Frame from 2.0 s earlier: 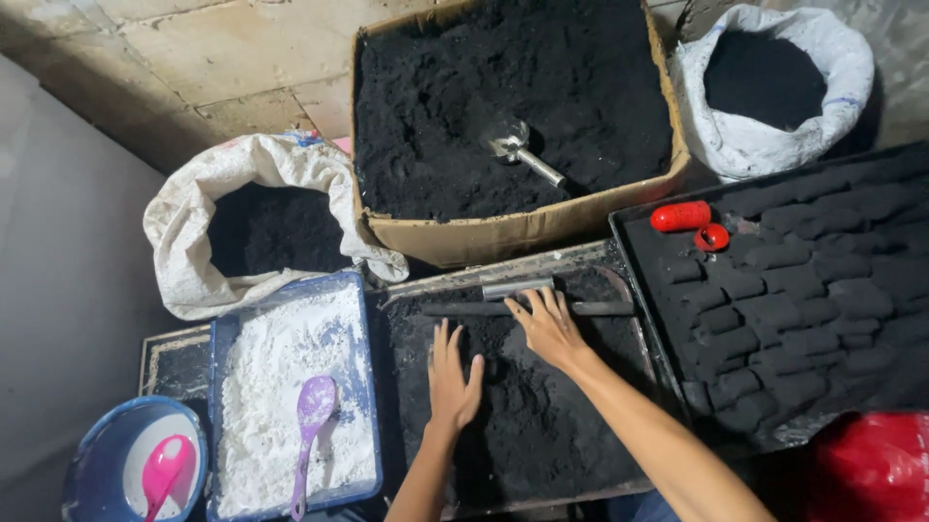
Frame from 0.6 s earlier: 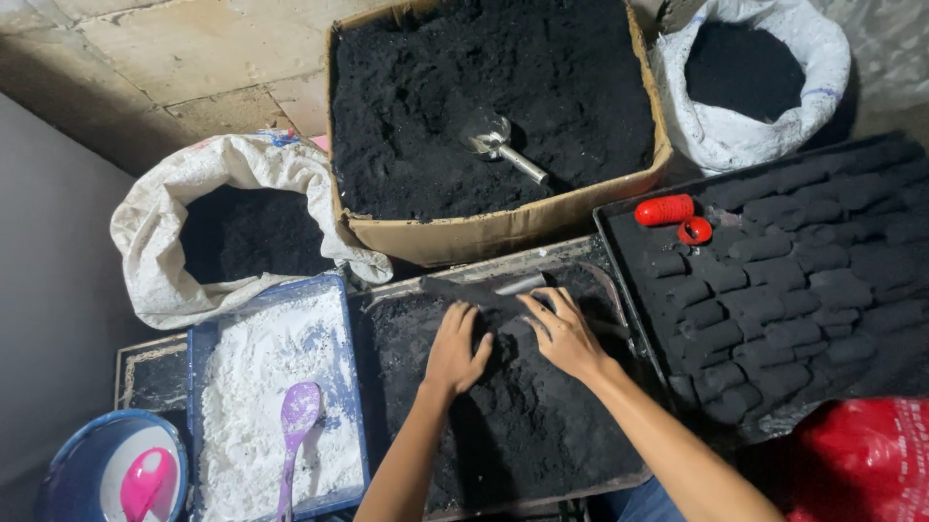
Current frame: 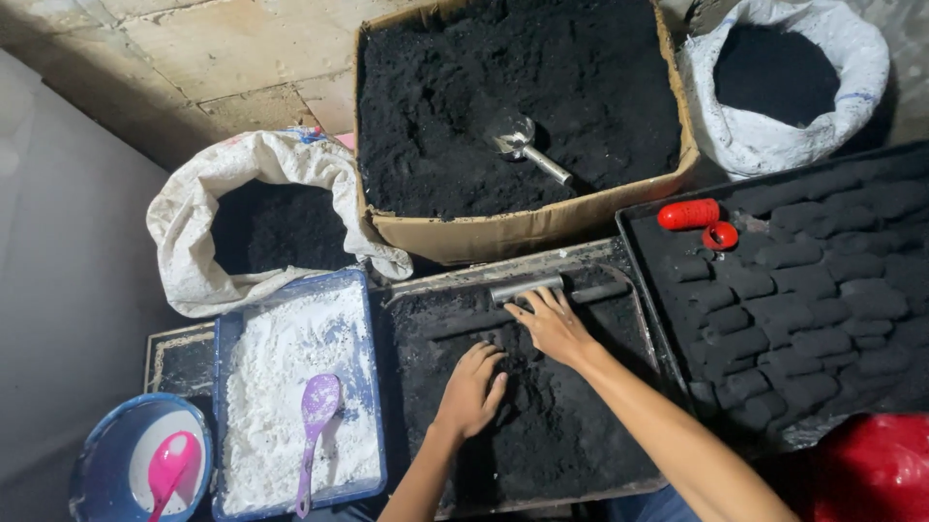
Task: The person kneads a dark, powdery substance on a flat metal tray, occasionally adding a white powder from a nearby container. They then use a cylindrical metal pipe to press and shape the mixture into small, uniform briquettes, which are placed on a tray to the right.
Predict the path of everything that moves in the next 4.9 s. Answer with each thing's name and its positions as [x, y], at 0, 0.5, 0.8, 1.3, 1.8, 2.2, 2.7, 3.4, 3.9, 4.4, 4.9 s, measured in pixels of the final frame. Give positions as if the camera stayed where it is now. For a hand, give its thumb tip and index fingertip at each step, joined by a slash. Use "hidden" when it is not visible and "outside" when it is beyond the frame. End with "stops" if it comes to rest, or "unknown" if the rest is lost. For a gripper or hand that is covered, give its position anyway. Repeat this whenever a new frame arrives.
black powder mixture: [523, 399] [523, 392] [527, 389] [523, 392] [508, 391] [522, 392] [524, 396] [520, 391] [519, 387] [493, 385] [497, 390]
left hand: [505, 374]/[506, 354] [481, 368]/[479, 342] [483, 371]/[484, 345] [488, 369]/[486, 346] [489, 368]/[486, 346] [484, 370]/[484, 347] [487, 368]/[486, 347] [484, 371]/[484, 348] [485, 368]/[484, 347] [476, 365]/[468, 331] [482, 365]/[480, 367]
right hand: [540, 325]/[506, 303] [584, 343]/[596, 314] [582, 384]/[622, 350] [574, 373]/[588, 335] [515, 386]/[521, 347] [572, 390]/[615, 354] [582, 401]/[595, 362] [553, 423]/[566, 374] [544, 398]/[578, 343] [473, 425]/[493, 334] [510, 403]/[499, 373]

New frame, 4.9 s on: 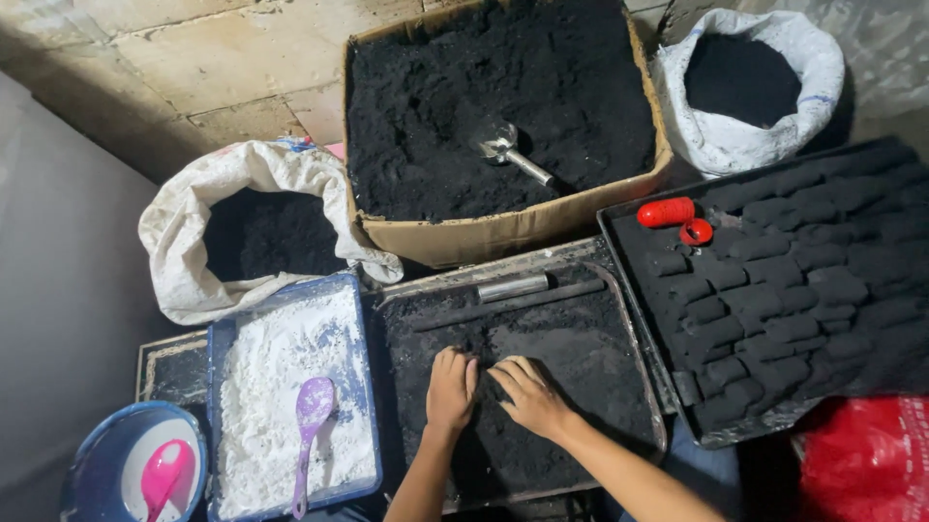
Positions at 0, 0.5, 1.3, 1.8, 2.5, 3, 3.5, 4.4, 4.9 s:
left hand: [474, 362]/[472, 365] [470, 353]/[466, 369] [464, 385]/[460, 351] [454, 373]/[440, 341] [478, 358]/[474, 341] [486, 358]/[480, 367] [447, 371]/[462, 352] [484, 370]/[473, 337] [488, 369]/[466, 337]
right hand: [502, 401]/[490, 371] [512, 390]/[511, 363] [506, 373]/[497, 369] [514, 493]/[512, 391] [501, 365]/[493, 351] [531, 414]/[518, 360] [457, 457]/[457, 382] [491, 366]/[494, 322] [479, 407]/[473, 356]

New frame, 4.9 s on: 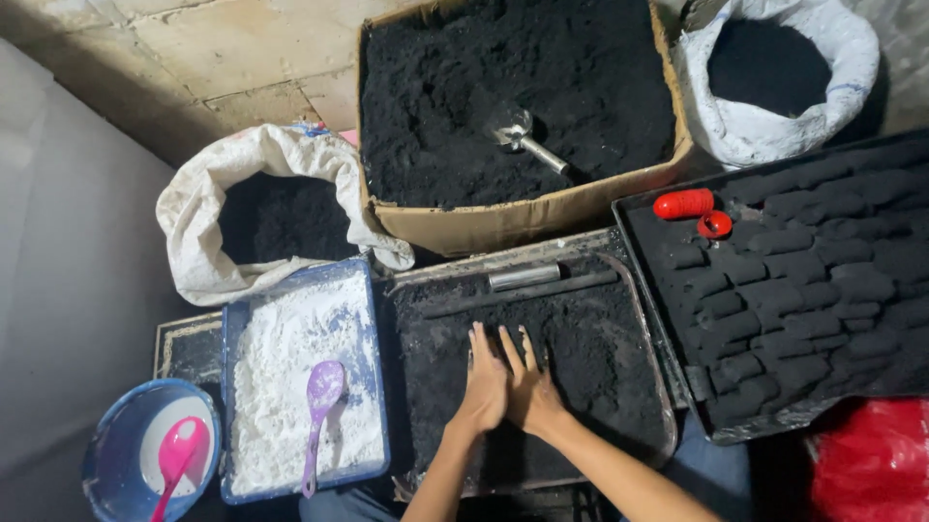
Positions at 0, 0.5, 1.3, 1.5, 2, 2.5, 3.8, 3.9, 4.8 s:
left hand: [499, 357]/[477, 325] [465, 362]/[460, 335] [490, 350]/[509, 327] [489, 340]/[513, 344] [479, 341]/[484, 334] [494, 354]/[489, 328] [496, 363]/[490, 333] [497, 363]/[491, 333] [495, 346]/[487, 320]
right hand: [488, 395]/[484, 344] [507, 375]/[524, 357] [510, 371]/[508, 346] [518, 353]/[511, 343] [489, 435]/[505, 359] [518, 380]/[499, 351] [508, 413]/[498, 354] [510, 410]/[496, 358] [518, 346]/[514, 314]

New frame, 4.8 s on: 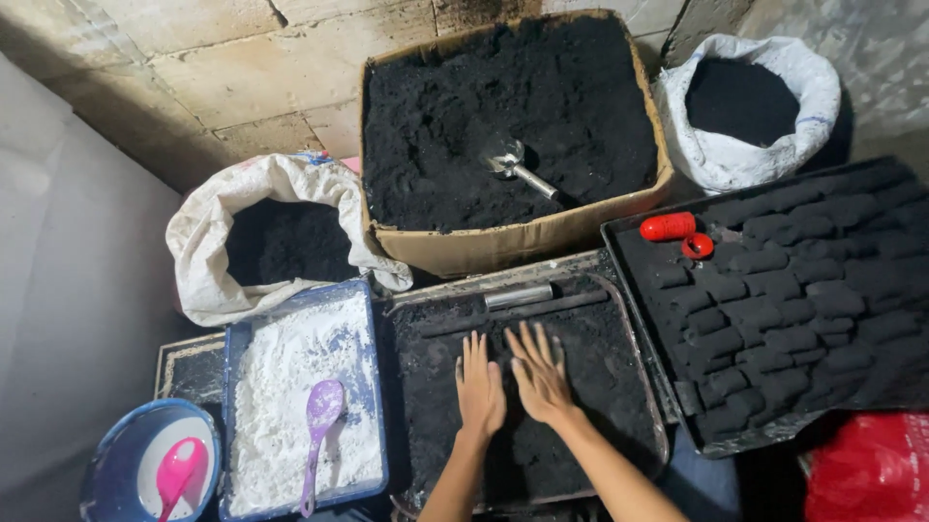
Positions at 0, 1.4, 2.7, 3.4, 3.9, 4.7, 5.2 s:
left hand: [491, 360]/[483, 335] [387, 379]/[393, 374] [414, 366]/[413, 360] [456, 389]/[466, 383] [443, 385]/[453, 379] [480, 367]/[484, 344] [500, 378]/[497, 358]
right hand: [514, 360]/[509, 330] [357, 350]/[353, 332] [514, 331]/[516, 319] [525, 370]/[528, 365] [515, 376]/[523, 361] [476, 431]/[493, 350] [517, 386]/[508, 372]

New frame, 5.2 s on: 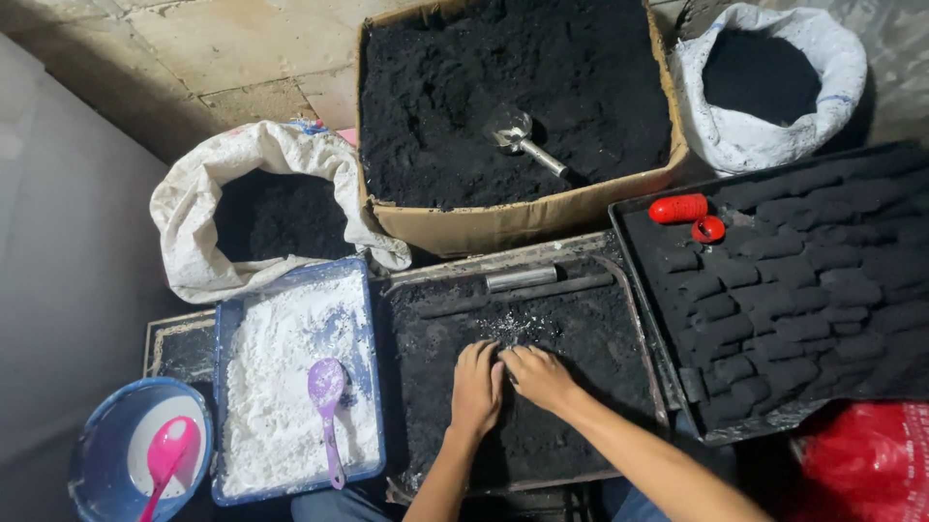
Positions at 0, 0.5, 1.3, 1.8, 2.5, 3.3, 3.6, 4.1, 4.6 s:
left hand: [498, 364]/[496, 344] [485, 347]/[486, 343] [490, 370]/[495, 350] [479, 345]/[473, 365] [493, 353]/[484, 323] [503, 363]/[487, 328] [498, 362]/[482, 335] [468, 343]/[433, 324] [496, 324]/[468, 310]
right hand: [514, 372]/[506, 358] [513, 370]/[510, 322] [520, 367]/[532, 368] [533, 351]/[539, 347] [510, 397]/[519, 342] [481, 405]/[488, 340] [494, 361]/[490, 354] [558, 345]/[575, 310] [519, 329]/[545, 304]

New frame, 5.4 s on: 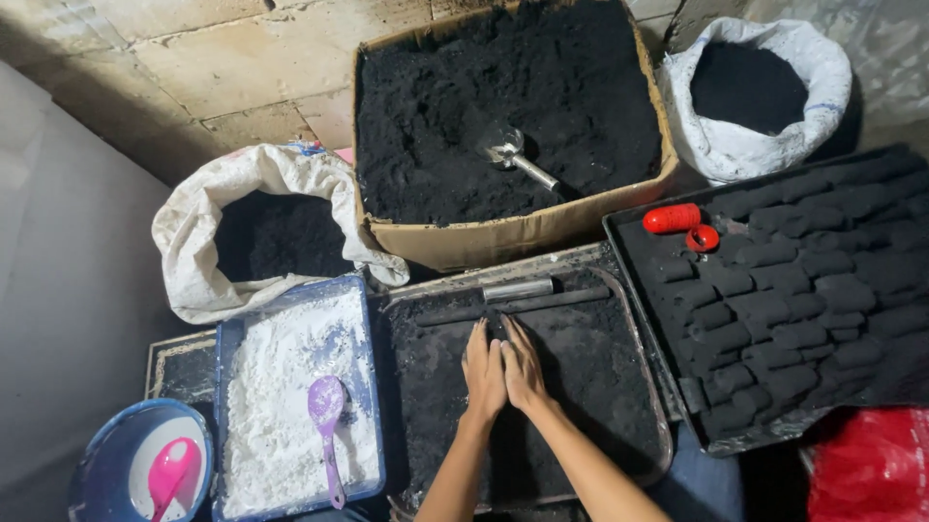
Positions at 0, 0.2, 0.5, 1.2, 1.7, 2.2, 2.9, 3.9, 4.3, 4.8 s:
black powder mixture: [502, 374] [501, 375] [503, 390] [488, 390] [501, 397] [494, 385] [517, 391] [504, 408] [514, 402] [516, 400]
left hand: [493, 343]/[484, 321] [490, 339]/[485, 321] [491, 375]/[496, 363] [474, 374]/[471, 348] [461, 379]/[452, 352] [471, 358]/[467, 331] [507, 388]/[502, 357] [509, 419]/[494, 375] [491, 412]/[472, 377] [492, 404]/[472, 372]
right hand: [506, 345]/[503, 319] [510, 343]/[497, 321] [508, 380]/[504, 361] [487, 389]/[486, 385] [516, 433]/[520, 371] [495, 404]/[477, 363] [530, 371]/[533, 334] [509, 446]/[496, 383] [545, 400]/[570, 350] [536, 404]/[569, 361]

